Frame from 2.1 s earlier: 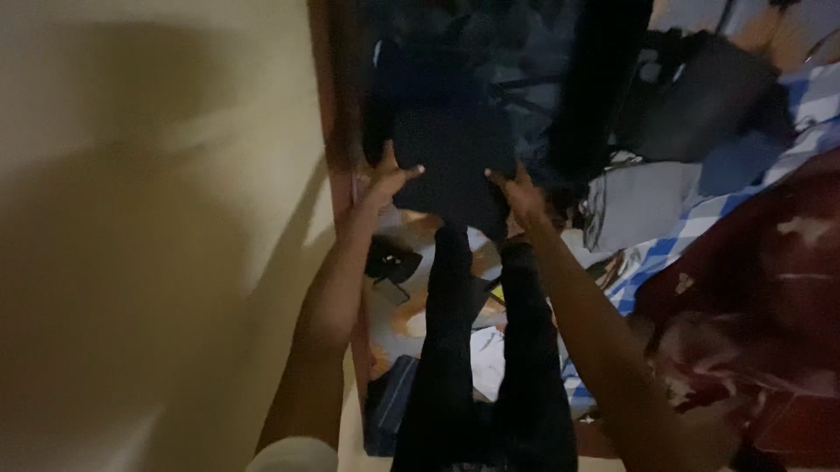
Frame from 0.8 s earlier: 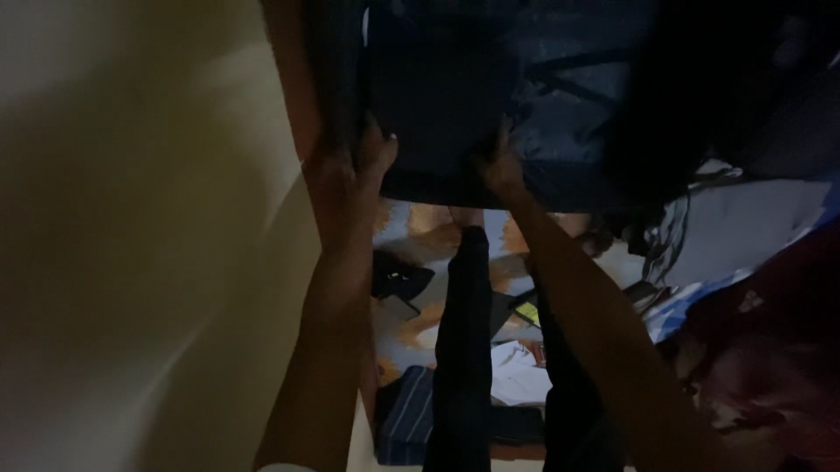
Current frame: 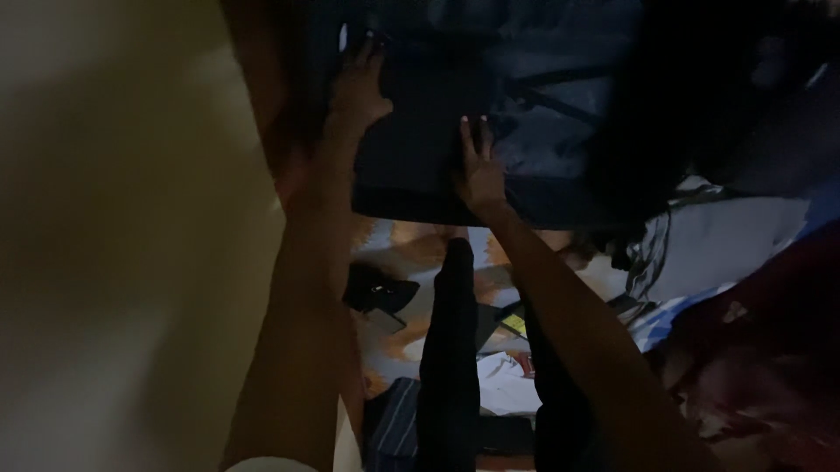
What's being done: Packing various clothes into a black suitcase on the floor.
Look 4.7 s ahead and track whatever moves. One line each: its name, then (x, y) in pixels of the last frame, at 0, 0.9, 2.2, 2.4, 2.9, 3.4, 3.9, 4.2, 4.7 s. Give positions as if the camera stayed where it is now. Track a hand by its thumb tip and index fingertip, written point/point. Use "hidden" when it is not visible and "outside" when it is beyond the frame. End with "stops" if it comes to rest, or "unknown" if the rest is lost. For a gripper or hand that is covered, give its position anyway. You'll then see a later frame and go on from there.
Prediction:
folded black garment: (420, 125) (458, 107) stops
folded gray garment: (724, 246) (724, 246) (724, 246) (724, 246) (699, 229) (709, 257) (664, 269) (672, 284) (643, 298)
left hand: (380, 100)/(379, 46) (364, 97)/(367, 45) (613, 224)/(613, 199) (622, 213)/(625, 189) (657, 204)/(665, 175) (643, 267)/(648, 251) (631, 264)/(631, 252) (625, 269)/(635, 261) (529, 213)/(537, 207)
right hand: (451, 168)/(468, 114) (448, 166)/(459, 112) (673, 226)/(678, 216) (679, 243)/(695, 236) (651, 256)/(670, 262) (646, 265)/(664, 261) (638, 272)/(621, 259) (650, 262)/(629, 238) (680, 294)/(648, 257)

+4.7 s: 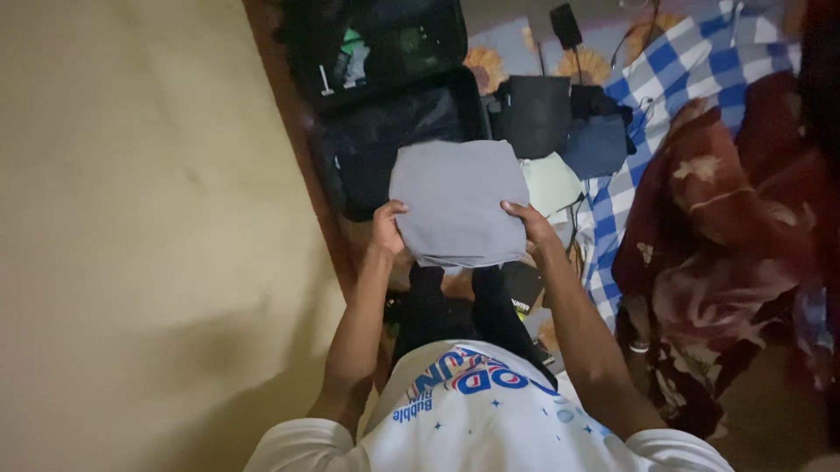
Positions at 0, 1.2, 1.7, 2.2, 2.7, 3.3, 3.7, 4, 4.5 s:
folded gray garment: (459, 203) (422, 209) (421, 208) (438, 198) (429, 204) (445, 198) (453, 213) (451, 213) (433, 213)
left hand: (403, 206)/(409, 202) (406, 216)/(413, 193) (392, 248)/(392, 216) (455, 215)/(450, 182) (458, 210)/(457, 179) (424, 172)/(421, 157) (407, 195)/(435, 185) (410, 184)/(430, 179) (366, 180)/(394, 167)
right hand: (506, 202)/(496, 200) (422, 240)/(439, 206) (519, 155)/(509, 160) (521, 155)/(511, 154) (431, 227)/(439, 193) (458, 192)/(455, 185) (475, 194)/(461, 195) (472, 198)/(459, 200) (473, 194)/(465, 194)

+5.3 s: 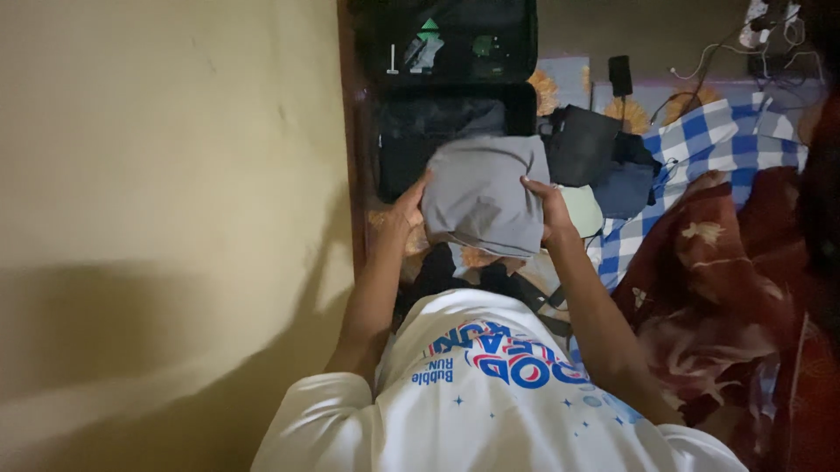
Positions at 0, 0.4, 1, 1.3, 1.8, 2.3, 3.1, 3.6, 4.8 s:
folded gray garment: (484, 194) (465, 193) (416, 159) (403, 130) (387, 123) (389, 124) (418, 94) stops
pale green and navy garment: (580, 210) (580, 210) (580, 210) (580, 210) (580, 210) (580, 210) (580, 210) (580, 210) (508, 176)
left hand: (429, 171)/(440, 174) (429, 196)/(434, 196) (389, 179)/(380, 177) (373, 157)/(368, 145) (355, 150)/(346, 139) (372, 179)/(365, 162) (465, 161)/(462, 168) (512, 160)/(510, 166) (511, 129)/(514, 143)
right hand: (526, 180)/(514, 182) (498, 183)/(495, 185) (444, 165)/(445, 168) (431, 135)/(429, 142) (418, 149)/(420, 142) (415, 175)/(410, 162) (466, 142)/(458, 145) (519, 170)/(512, 175) (529, 169)/(526, 166)

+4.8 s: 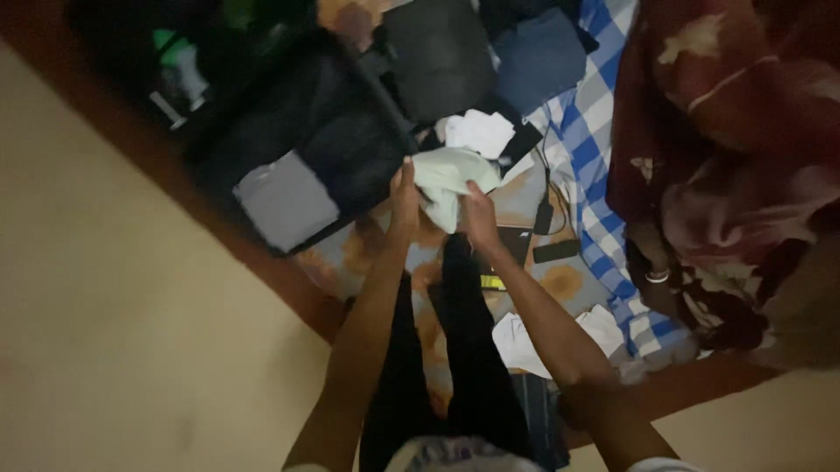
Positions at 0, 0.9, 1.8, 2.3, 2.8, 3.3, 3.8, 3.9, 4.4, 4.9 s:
pale green and navy garment: (449, 181) (375, 272) (317, 285) (314, 273) (273, 289) (277, 309) (345, 248) (344, 224) (354, 254) (353, 274)
left hand: (407, 159)/(425, 163) (391, 278)/(368, 253) (292, 215)/(313, 205) (240, 240)/(284, 227) (192, 249)/(226, 233) (175, 267)/(219, 233) (350, 200)/(342, 188) (350, 180)/(342, 179) (338, 177)/(314, 159) (321, 195)/(302, 182)
right hand: (461, 194)/(456, 187) (399, 204)/(376, 199) (364, 247)/(351, 232) (391, 162)/(395, 152) (350, 234)/(357, 231) (339, 198)/(344, 215) (310, 216)/(276, 233) (300, 218)/(278, 235) (249, 293)/(251, 292) (272, 292)/(299, 243)

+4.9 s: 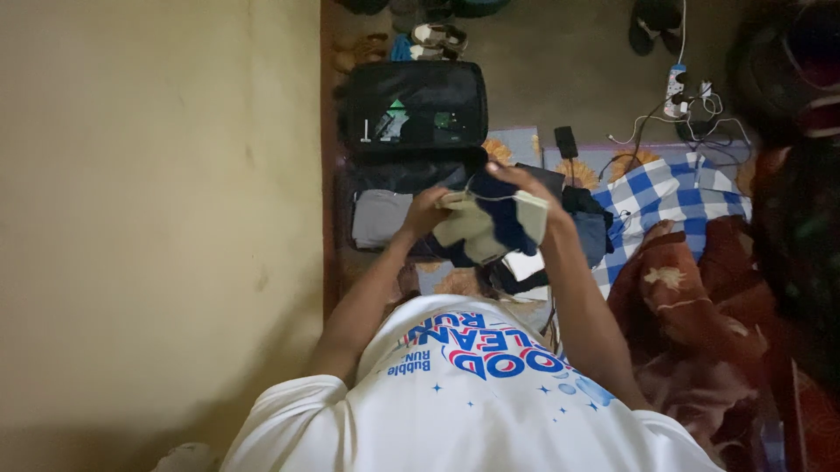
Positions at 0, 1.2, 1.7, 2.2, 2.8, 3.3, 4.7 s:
pale green and navy garment: (488, 216) (448, 208) (447, 219) (448, 219) (451, 208) (461, 192) (429, 183)
left hand: (452, 210)/(451, 195) (446, 174)/(452, 178) (446, 194)/(448, 187) (458, 185)/(452, 187) (460, 188)/(460, 179) (411, 200)/(412, 192) (281, 175)/(278, 161)
right hand: (493, 167)/(492, 175) (470, 188)/(463, 206) (457, 181)/(451, 201) (455, 188)/(465, 184) (466, 186)/(469, 179) (516, 141)/(502, 141) (568, 139)/(566, 128)

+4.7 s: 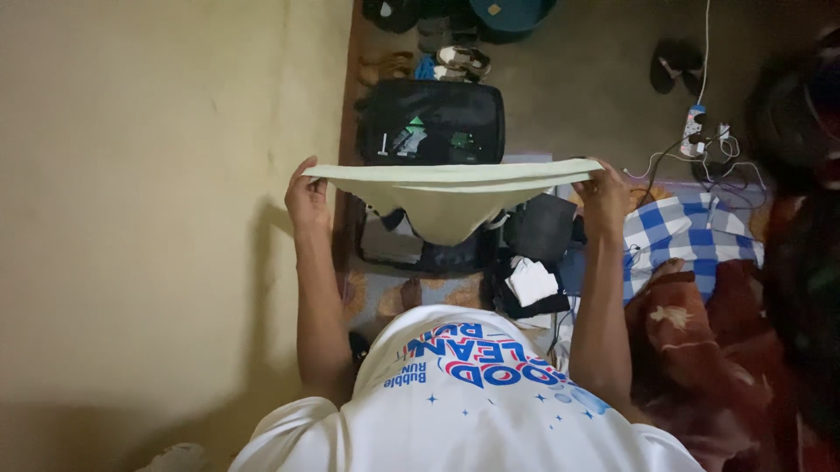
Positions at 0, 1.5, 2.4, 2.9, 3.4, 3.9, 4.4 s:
pale green and navy garment: (450, 199) (451, 201) (471, 190) (470, 191) (462, 203) (449, 195) (443, 202)
left hand: (309, 176)/(308, 163) (389, 173)/(395, 176) (457, 190)/(459, 192) (468, 195)/(461, 177) (446, 176)/(453, 181) (427, 164)/(437, 166) (414, 163)/(425, 165)
right hand: (589, 172)/(588, 161) (521, 178)/(514, 180) (479, 186)/(470, 186) (482, 187)/(466, 192) (488, 203)/(488, 187) (494, 199)/(500, 186) (491, 190)/(477, 194)

